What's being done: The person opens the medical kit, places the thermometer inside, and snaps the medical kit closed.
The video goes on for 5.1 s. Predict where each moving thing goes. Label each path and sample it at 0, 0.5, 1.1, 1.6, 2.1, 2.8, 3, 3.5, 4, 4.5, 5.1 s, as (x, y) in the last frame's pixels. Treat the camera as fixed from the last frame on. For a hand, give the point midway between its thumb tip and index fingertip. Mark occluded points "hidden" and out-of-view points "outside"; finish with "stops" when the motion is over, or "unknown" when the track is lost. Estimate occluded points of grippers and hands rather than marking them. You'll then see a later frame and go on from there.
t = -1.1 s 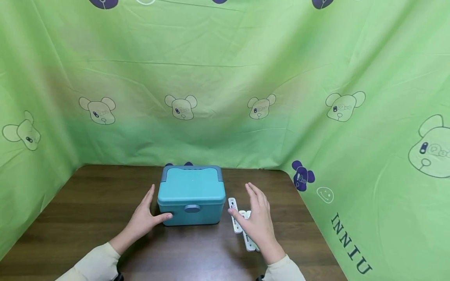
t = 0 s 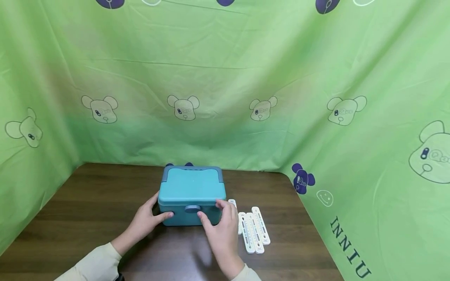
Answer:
right hand: (219, 206) (207, 211) (209, 207) (208, 205) (209, 205) (211, 206) (211, 207) (211, 214) (217, 218) (242, 208) (239, 201)

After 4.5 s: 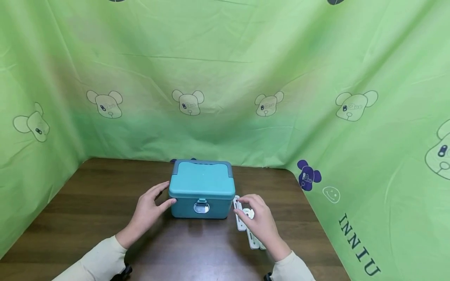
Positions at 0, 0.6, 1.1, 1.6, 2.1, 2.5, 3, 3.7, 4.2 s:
left hand: (185, 191) (186, 191) (186, 185) (185, 166) (188, 151) (190, 145) (190, 155) stops
right hand: (248, 205) (245, 198) (247, 191) (249, 174) (249, 158) (248, 153) (244, 158) (243, 163) (243, 164)

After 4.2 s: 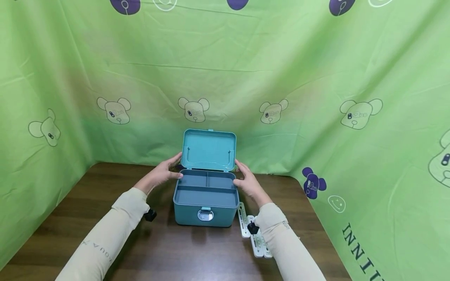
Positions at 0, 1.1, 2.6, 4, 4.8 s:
left hand: (194, 163) (194, 167) (189, 178) (194, 191) (194, 192)
right hand: (247, 170) (247, 173) (255, 181) (283, 226) (286, 244)

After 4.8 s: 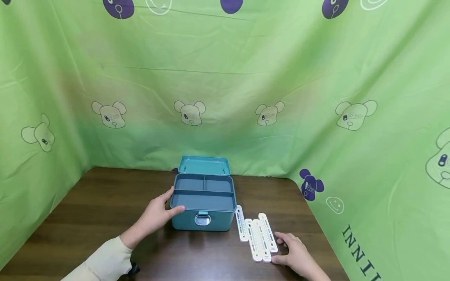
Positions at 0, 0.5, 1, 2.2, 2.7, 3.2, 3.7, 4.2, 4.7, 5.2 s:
white thermometer: (268, 233) (268, 233) (268, 232) (278, 213) (272, 202) (261, 197) (248, 195) (236, 201) (227, 201) (223, 201)
right hand: (284, 247) (281, 245) (282, 244) (301, 226) (295, 210) (286, 203) (275, 197) (262, 200) (253, 198) (250, 197)

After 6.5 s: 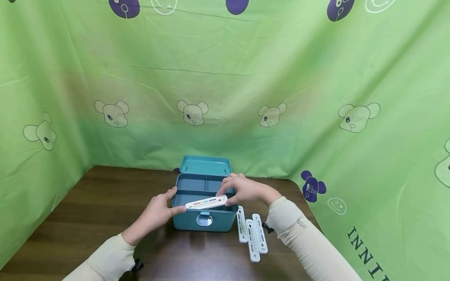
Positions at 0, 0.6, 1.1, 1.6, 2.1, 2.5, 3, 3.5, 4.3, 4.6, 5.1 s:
white thermometer: (206, 203) (198, 204) stops
right hand: (232, 201) (226, 203) (223, 204) (223, 207) (224, 208) (223, 206) (235, 198) (261, 205) (276, 233) (275, 237) (274, 245)

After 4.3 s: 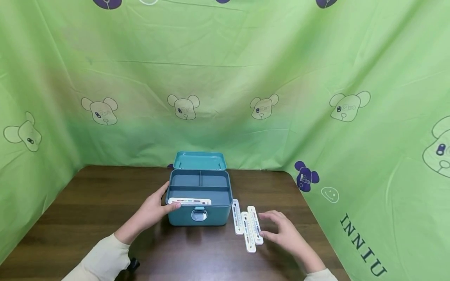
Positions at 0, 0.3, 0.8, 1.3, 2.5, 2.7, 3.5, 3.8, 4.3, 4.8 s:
white thermometer: (255, 226) (255, 226) (255, 226) (256, 227) (262, 215) (263, 210) (251, 195) (243, 193) (232, 192) (223, 193)
right hand: (271, 225) (270, 229) (269, 236) (270, 238) (282, 224) (284, 221) (278, 199) (271, 194) (260, 189) (251, 185)

